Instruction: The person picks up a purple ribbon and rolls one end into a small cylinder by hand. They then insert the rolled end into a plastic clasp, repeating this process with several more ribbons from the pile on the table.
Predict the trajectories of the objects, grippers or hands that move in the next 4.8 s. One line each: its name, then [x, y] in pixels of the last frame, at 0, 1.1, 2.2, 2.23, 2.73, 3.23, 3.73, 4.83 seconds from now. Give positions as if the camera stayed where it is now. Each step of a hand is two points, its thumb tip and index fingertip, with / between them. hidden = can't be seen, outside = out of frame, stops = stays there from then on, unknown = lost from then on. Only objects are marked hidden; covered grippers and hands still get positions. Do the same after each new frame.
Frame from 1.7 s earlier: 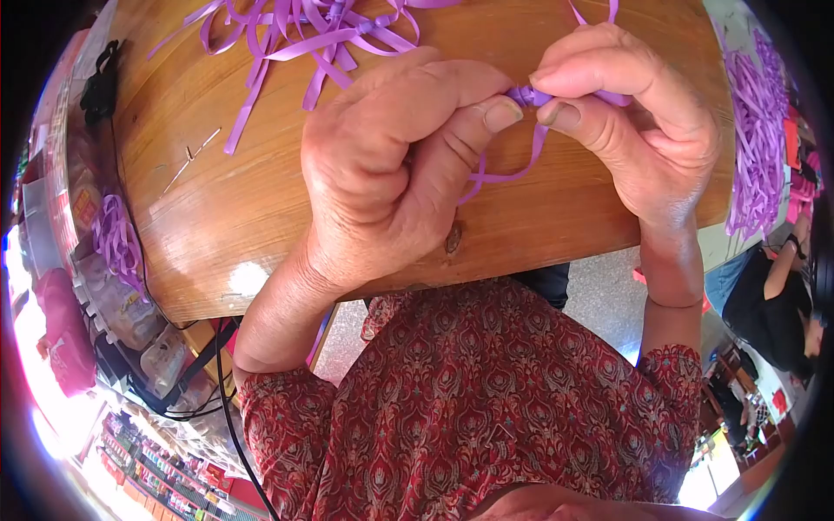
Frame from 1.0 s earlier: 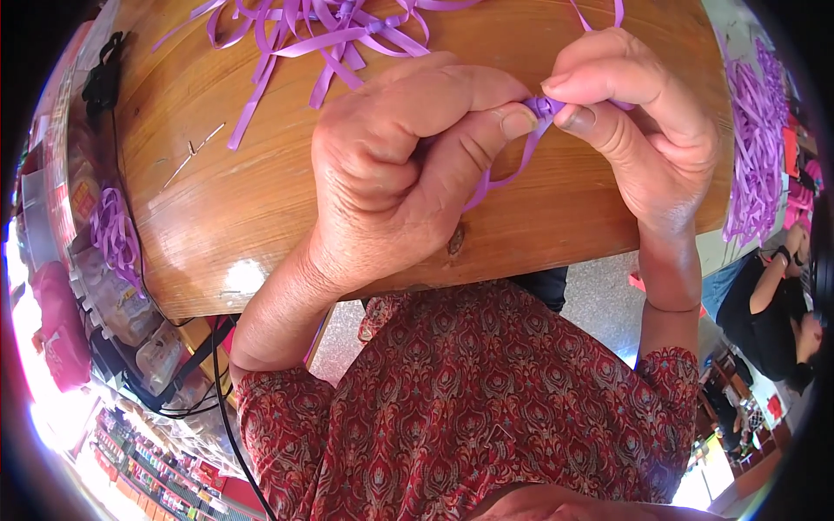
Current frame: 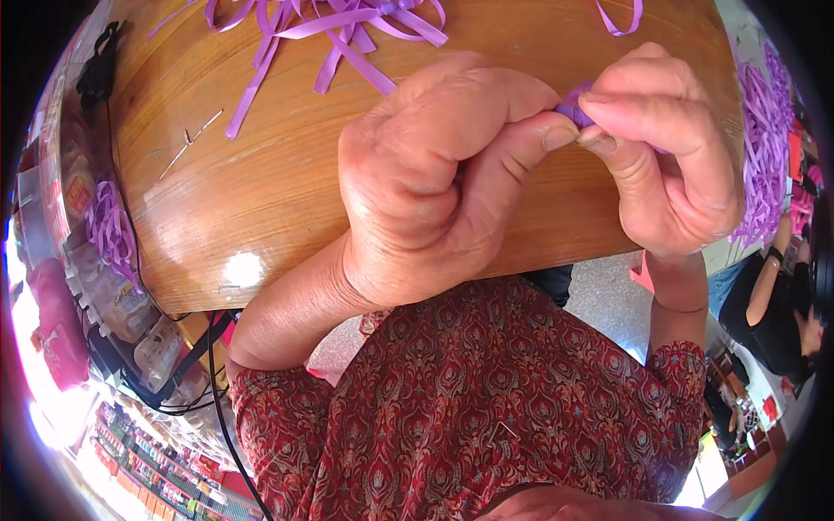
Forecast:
purple ribbon with clasp: [573, 108] [566, 107] [568, 153] [571, 158] [581, 137] [576, 121] [564, 115] [467, 70]
left hand: [525, 119]/[539, 102] [531, 124]/[540, 94] [540, 172]/[533, 133] [543, 176]/[537, 136] [559, 198]/[559, 173] [550, 137]/[554, 114] [546, 120]/[541, 118] [517, 212]/[545, 192]
right hand: [584, 129]/[593, 99] [595, 122]/[605, 78] [570, 162]/[581, 126] [572, 167]/[580, 131] [578, 188]/[572, 137] [568, 170]/[575, 68] [564, 134]/[586, 80] [576, 231]/[578, 215]

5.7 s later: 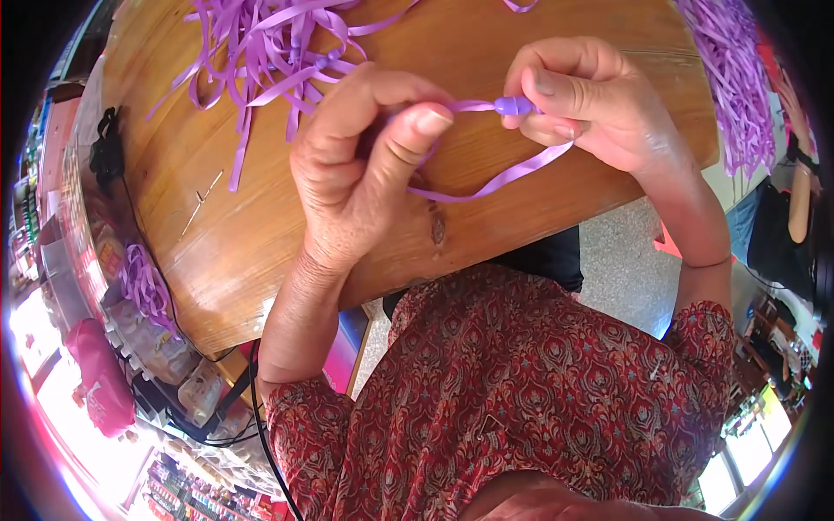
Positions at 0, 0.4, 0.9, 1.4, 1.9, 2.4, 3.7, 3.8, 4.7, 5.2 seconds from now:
purple ribbon with clasp: [508, 107] [540, 101] [592, 93] [634, 91] [709, 78] [709, 46] hidden hidden hidden hidden
left hand: [451, 120]/[441, 103] [396, 83]/[397, 70] [436, 112]/[435, 91] [351, 77]/[404, 68] [360, 78]/[372, 51] [370, 80]/[383, 63] [363, 73]/[376, 62] [358, 69]/[370, 59] [456, 88]/[429, 90] [447, 83]/[419, 69]
right hand: [535, 74]/[515, 120] [570, 72]/[557, 124] [650, 72]/[640, 125] [687, 86]/[675, 126] unknown

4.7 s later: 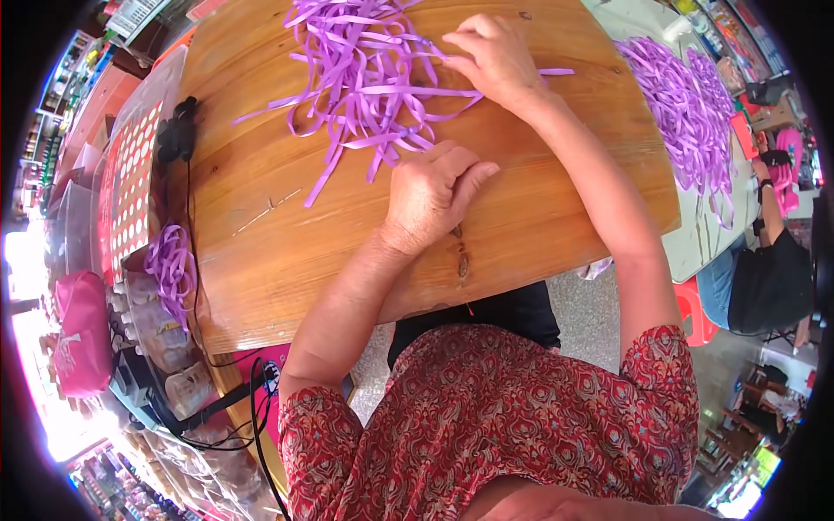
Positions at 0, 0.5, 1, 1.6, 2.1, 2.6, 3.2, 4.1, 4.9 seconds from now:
purple ribbon with clasp: [443, 72] [511, 47] [509, 124] [517, 104] [481, 120] [497, 140] [492, 154] [470, 137] [470, 148]
left hand: [492, 171]/[474, 170] [490, 165]/[476, 153] [502, 169]/[470, 98] [413, 106]/[400, 97] [475, 143]/[488, 144] [468, 141]/[467, 141] [471, 145]/[468, 145] [478, 153]/[477, 143] [466, 147]/[470, 143]
right hand: [454, 50]/[455, 38] [558, 4]/outside [545, 112]/[545, 110] [590, 128]/[583, 117] [499, 149]/[485, 138] [563, 127]/[554, 105] [523, 159]/[515, 147] [488, 151]/[474, 133] [486, 155]/[478, 129]

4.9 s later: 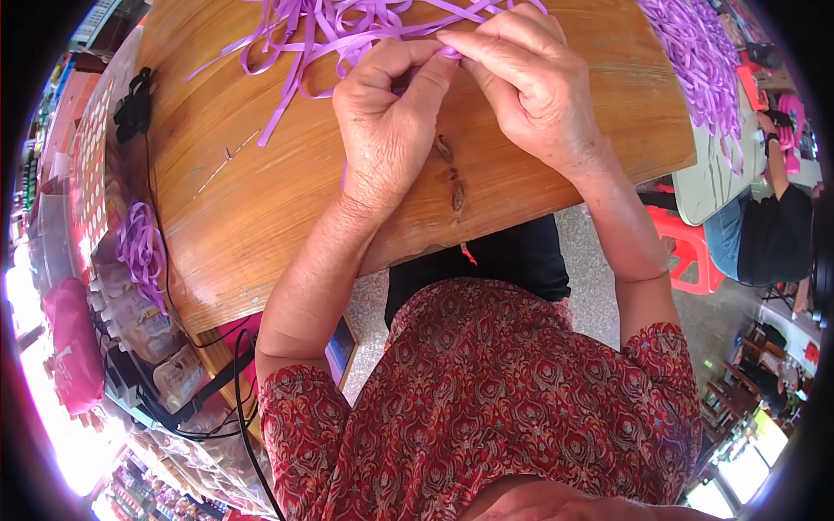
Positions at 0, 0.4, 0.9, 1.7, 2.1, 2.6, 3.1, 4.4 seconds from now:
purple ribbon with clasp: [450, 51] [445, 48] [440, 45] [432, 34] [436, 40] [436, 39] stops
left hand: [445, 53]/[450, 49] [444, 50]/[452, 53] [442, 53]/[444, 58] [428, 42]/[427, 38] [432, 47]/[437, 39] [422, 44]/[431, 40] [435, 44]/[440, 43] [442, 53]/[440, 49]
right hand: [471, 58]/[458, 26] [480, 56]/[465, 48] [467, 41]/[443, 17] [472, 33]/[473, 23] [471, 38]/[472, 31] [468, 43]/[465, 25] [478, 48]/[476, 43] [469, 34]/[459, 39]

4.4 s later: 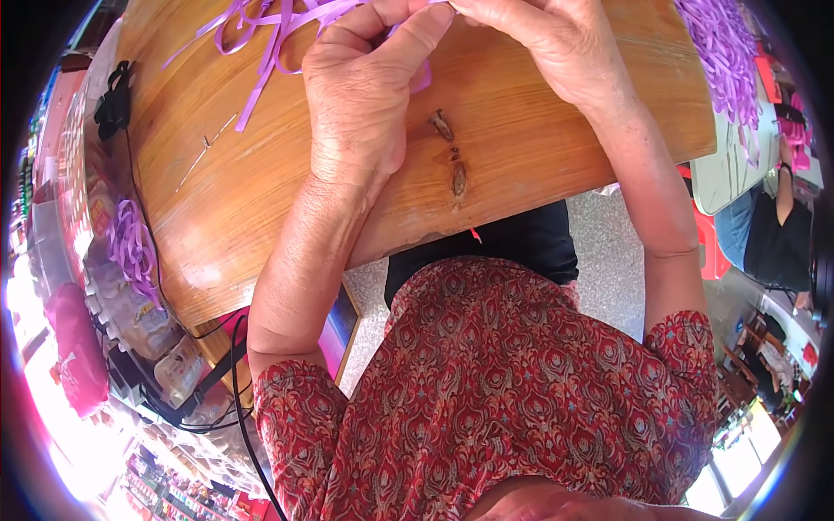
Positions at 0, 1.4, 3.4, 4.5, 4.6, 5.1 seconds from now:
purple ribbon with clasp: [437, 4] [451, 7] outside [409, 14] [410, 8] [453, 11]
left hand: [437, 15]/[435, 11] [440, 12]/[446, 11] [419, 1]/[418, 2] [166, 49]/[131, 52] [183, 34]/[135, 38] [427, 17]/outside
right hand: outside [482, 10]/outside [543, 12]/outside [495, 11]/outside [494, 13]/outside [496, 4]/outside

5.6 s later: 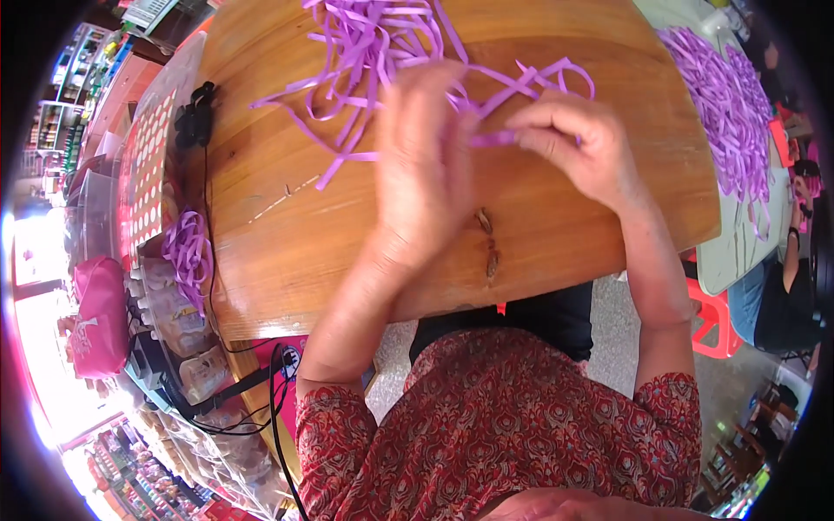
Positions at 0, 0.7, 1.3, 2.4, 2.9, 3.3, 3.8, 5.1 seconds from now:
purple ribbon with clasp: [489, 138] [487, 123] [502, 131] [500, 143] [494, 143] [512, 115] [503, 112] [496, 128]
left hand: [456, 116]/[458, 71] [444, 120]/[440, 97] [501, 144]/[505, 142] [492, 152]/[488, 144] [474, 137]/[474, 134] [495, 140]/[495, 127] [499, 135]/[499, 118] [490, 132]/[495, 128]
right hand: [525, 133]/[521, 121] [533, 134]/[529, 116] [561, 100]/[550, 83] [524, 145]/[523, 132] [528, 146]/[518, 139] [538, 131]/[508, 111] [519, 132]/[504, 109] [511, 147]/[498, 113]

